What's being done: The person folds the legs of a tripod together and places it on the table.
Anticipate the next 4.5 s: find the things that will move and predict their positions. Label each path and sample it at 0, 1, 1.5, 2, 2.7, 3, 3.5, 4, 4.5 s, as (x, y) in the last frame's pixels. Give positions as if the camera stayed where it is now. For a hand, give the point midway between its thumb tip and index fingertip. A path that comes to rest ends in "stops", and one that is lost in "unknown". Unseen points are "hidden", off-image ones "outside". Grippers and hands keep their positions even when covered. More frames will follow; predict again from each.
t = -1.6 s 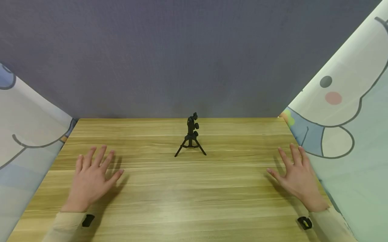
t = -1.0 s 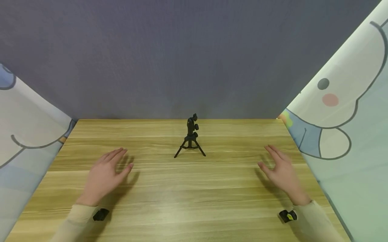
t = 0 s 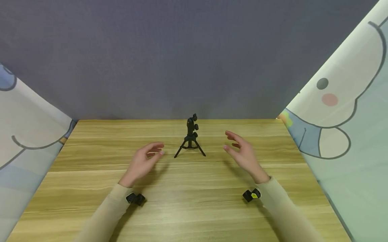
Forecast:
left hand: (161, 149) (182, 146) stops
right hand: (225, 140) (190, 117) (187, 120) (187, 121) (187, 122) (187, 123) (186, 120) (187, 120) (199, 130)

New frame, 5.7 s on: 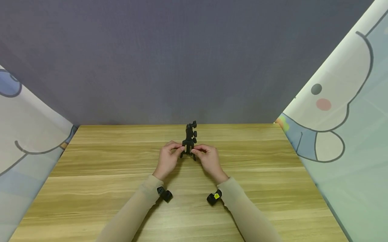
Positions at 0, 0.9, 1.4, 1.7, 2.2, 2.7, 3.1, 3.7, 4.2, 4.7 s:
right hand: (190, 151) (190, 150) (191, 150) (193, 150) (197, 152) (198, 150) (198, 151) (195, 154) stops

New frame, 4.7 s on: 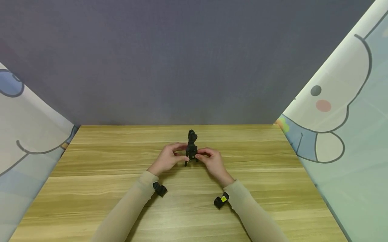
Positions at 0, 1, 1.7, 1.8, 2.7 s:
left hand: (188, 153) (192, 138) (187, 135) (185, 134) (173, 151)
right hand: (195, 156) (192, 160) (195, 159) (197, 158) (212, 154)

